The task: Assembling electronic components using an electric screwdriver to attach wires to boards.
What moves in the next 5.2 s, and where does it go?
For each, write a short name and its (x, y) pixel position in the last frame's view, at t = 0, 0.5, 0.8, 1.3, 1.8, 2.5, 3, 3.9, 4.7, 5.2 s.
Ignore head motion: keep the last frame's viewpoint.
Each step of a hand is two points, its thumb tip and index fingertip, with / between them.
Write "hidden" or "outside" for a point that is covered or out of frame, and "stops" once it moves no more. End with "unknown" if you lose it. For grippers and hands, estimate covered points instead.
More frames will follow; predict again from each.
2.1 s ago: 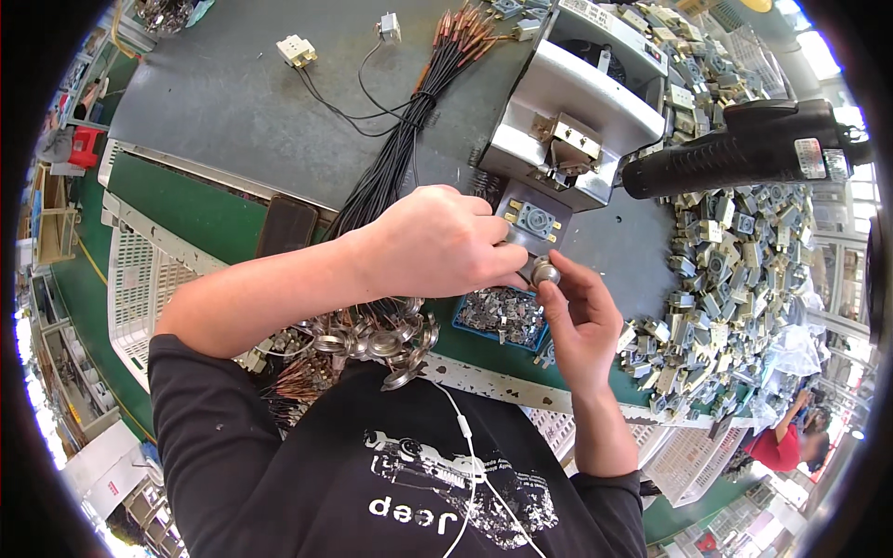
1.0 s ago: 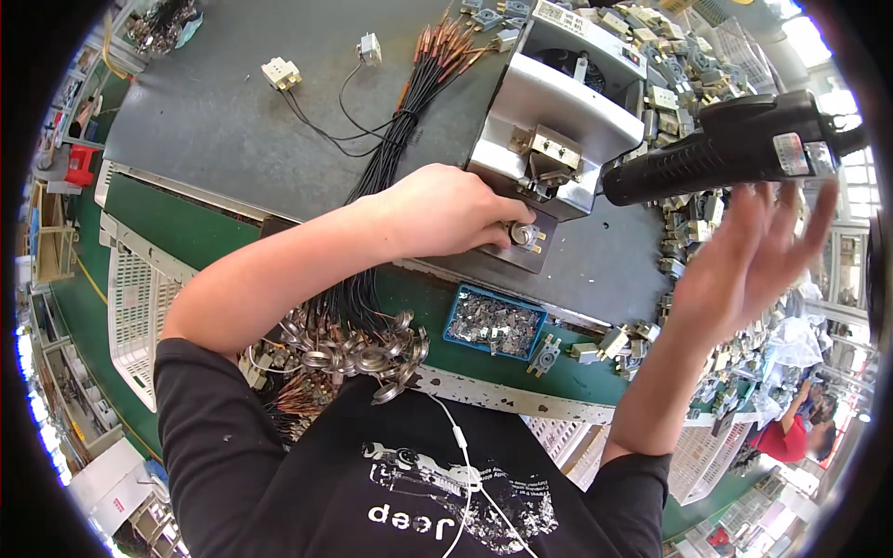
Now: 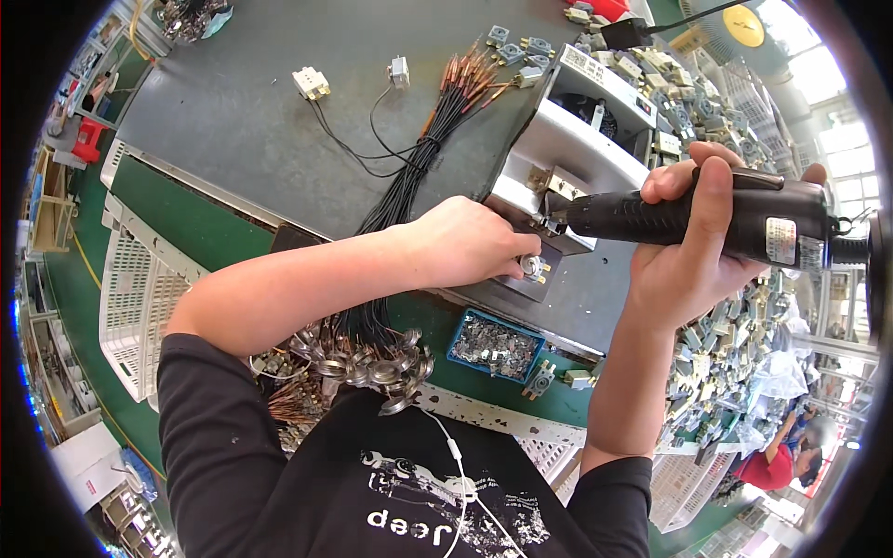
black electric screwdriver: (705, 219) (695, 215) (693, 222) (689, 200) (686, 190) (692, 205) (696, 217) (685, 210) (691, 228) (685, 211)
right hand: (717, 164)/(804, 163) (693, 146)/(791, 157) (693, 149)/(792, 178) (680, 138)/(779, 136) (659, 136)/(781, 134) (681, 144)/(791, 148) (692, 155)/(800, 168) (668, 145)/(786, 150) (690, 157)/(792, 181) (683, 151)/(782, 174)

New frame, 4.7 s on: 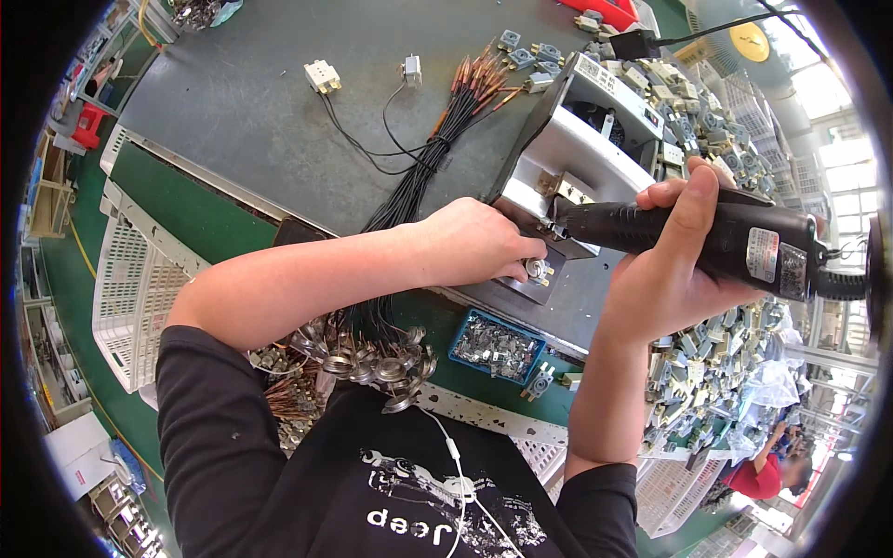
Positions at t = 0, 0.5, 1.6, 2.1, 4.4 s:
black electric screwdriver: (694, 237) (688, 221) (678, 269) (670, 273) (715, 289)
left hand: (517, 280)/(529, 255) (518, 279)/(528, 255) (518, 278)/(527, 252) (517, 278)/(526, 253) (437, 297)/(445, 275)
right hand: (698, 171)/(791, 197) (691, 165)/(782, 190) (657, 221)/(758, 209) (648, 227)/(757, 210) (715, 245)/(757, 221)

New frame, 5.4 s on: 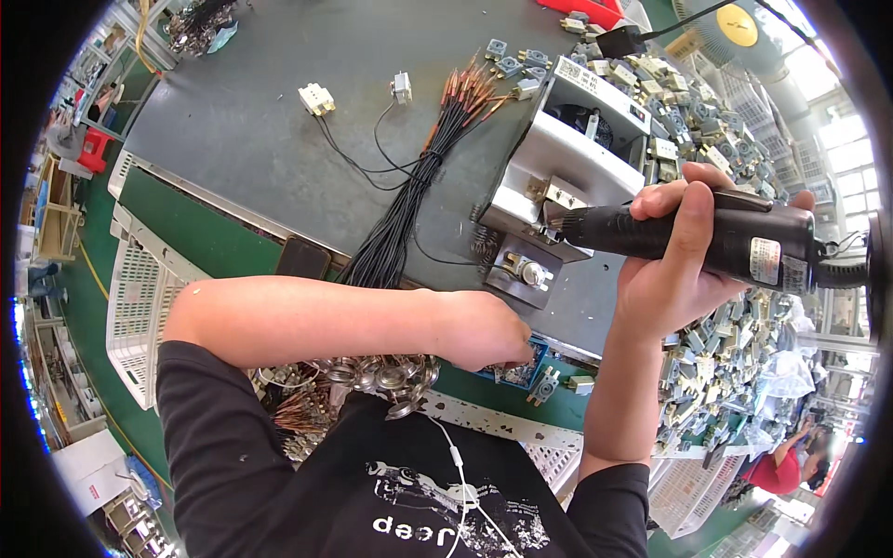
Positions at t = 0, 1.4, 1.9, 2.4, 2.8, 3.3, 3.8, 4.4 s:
black electric screwdriver: (694, 236) (694, 242) (683, 249) (620, 181) (631, 224) (670, 261) (699, 236) (706, 218)
small thermostat housing with brass terminals: (527, 272) (527, 272) (527, 272) (527, 272) (527, 272) (527, 272) (531, 291) (341, 112)
left hand: (485, 360)/(499, 357) (508, 292)/(507, 286) (507, 277)/(510, 268) (504, 279)/(507, 271) (510, 283)/(501, 261) (508, 285)/(516, 257) (506, 281)/(528, 262) (430, 182)/(435, 168)
right hand: (699, 192)/(803, 198) (667, 192)/(777, 161) (634, 196)/(775, 176) (545, 182)/(668, 94) (560, 194)/(701, 129) (621, 208)/(745, 154) (688, 197)/(761, 183) (740, 322)/(771, 304)

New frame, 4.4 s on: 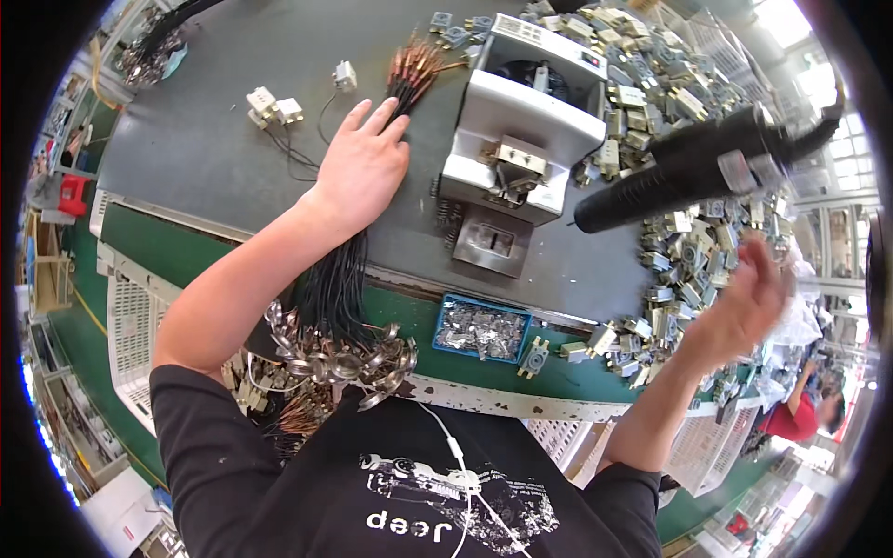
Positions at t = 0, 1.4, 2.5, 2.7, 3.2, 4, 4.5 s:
left hand: (389, 166)/(392, 152) (398, 179)/(410, 163) (348, 318)/(363, 313) (350, 317)/(361, 321) (408, 255)/(416, 245) (483, 251)/(498, 240) (451, 278)/(460, 270)
right hand: (734, 271)/(766, 250) (518, 262)/(512, 255) (397, 304)/(402, 307) (406, 305)/(410, 303) (513, 291)/(506, 269) (503, 309)/(501, 290) (515, 315)/(508, 290)

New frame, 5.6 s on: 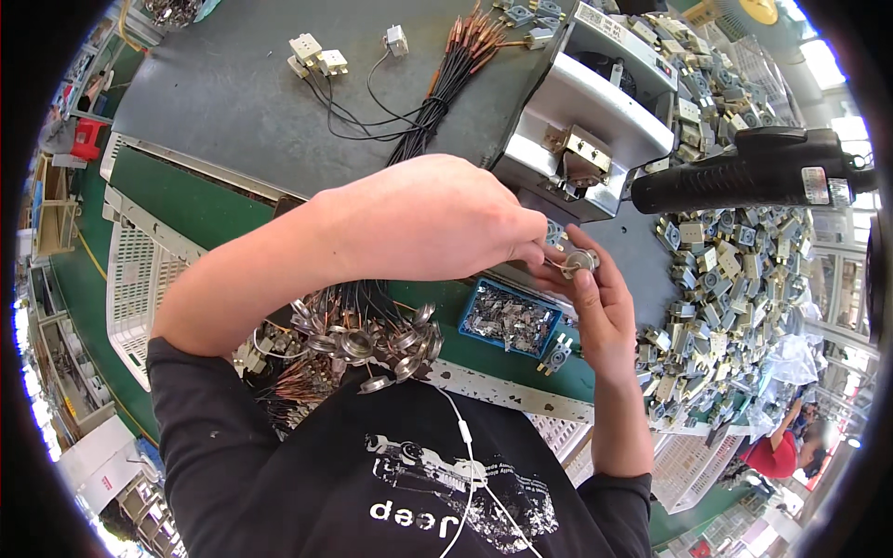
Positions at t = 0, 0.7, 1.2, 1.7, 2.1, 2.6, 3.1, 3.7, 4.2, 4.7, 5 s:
black electric screwdriver: (739, 174) (739, 174) (739, 174) (739, 174) (739, 174) (739, 174) (749, 232) (733, 189) (713, 118) (714, 139) (718, 234)
round metal capsule with black wire: (580, 262) (565, 268) (553, 271) (541, 289) (531, 290) (562, 231) (544, 231) stops
left hand: (520, 261)/(507, 242) (492, 274)/(495, 264) (512, 273)/(504, 253) (510, 298)/(492, 264) (505, 292)/(488, 265) (541, 255)/(570, 222) (527, 244)/(539, 218) stops
right hand: (577, 271)/(565, 228) (550, 301)/(546, 280) (548, 286)/(547, 246) (534, 309)/(533, 267) (533, 304)/(534, 262) (722, 267)/(746, 225) (783, 174)/(819, 136) (737, 127)/(825, 142) (670, 81)/(738, 11) (686, 82)/(734, 62) (721, 181)/(818, 167)

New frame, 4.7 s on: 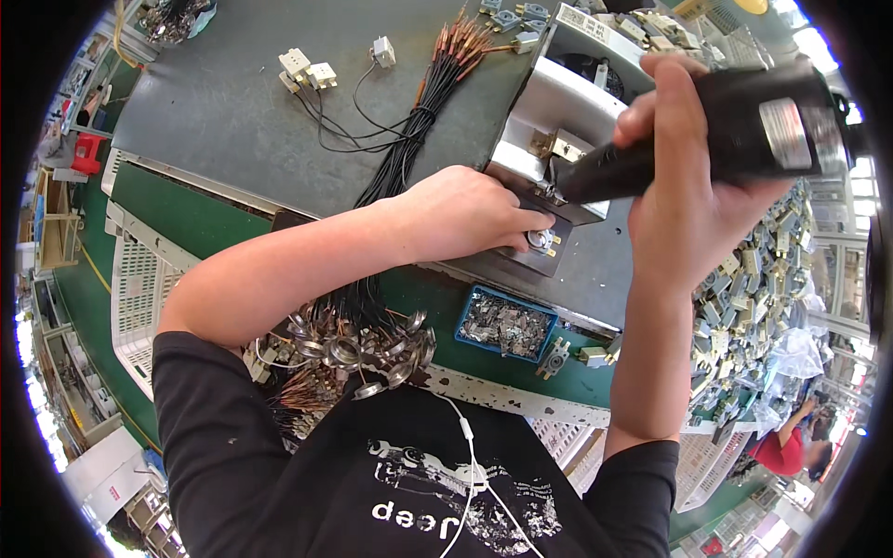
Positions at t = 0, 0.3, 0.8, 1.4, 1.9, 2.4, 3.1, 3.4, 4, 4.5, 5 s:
black electric screwdriver: (698, 137) (706, 234) (687, 231) (681, 232) (674, 223) (728, 282) (717, 202) (712, 193) (714, 167) (711, 234) (669, 179)
left hand: (517, 251)/(539, 226) (522, 250)/(536, 227) (524, 251)/(537, 225) (523, 251)/(540, 229) (521, 248)/(526, 229) (482, 325)/(485, 322) (499, 330)/(507, 323) (496, 328)/(510, 322) (521, 263)/(518, 251) (510, 250)/(512, 240) (502, 246)/(509, 239)
right hand: (667, 79)/(718, 55) (707, 180)/(811, 158) (676, 180)/(783, 156) (658, 181)/(773, 154) (631, 167)/(753, 129) (782, 249)/(779, 190) (730, 147)/(830, 164) (710, 116)/(816, 145) (685, 95)/(809, 120) (674, 161)/(806, 151) (598, 135)/(747, 100)

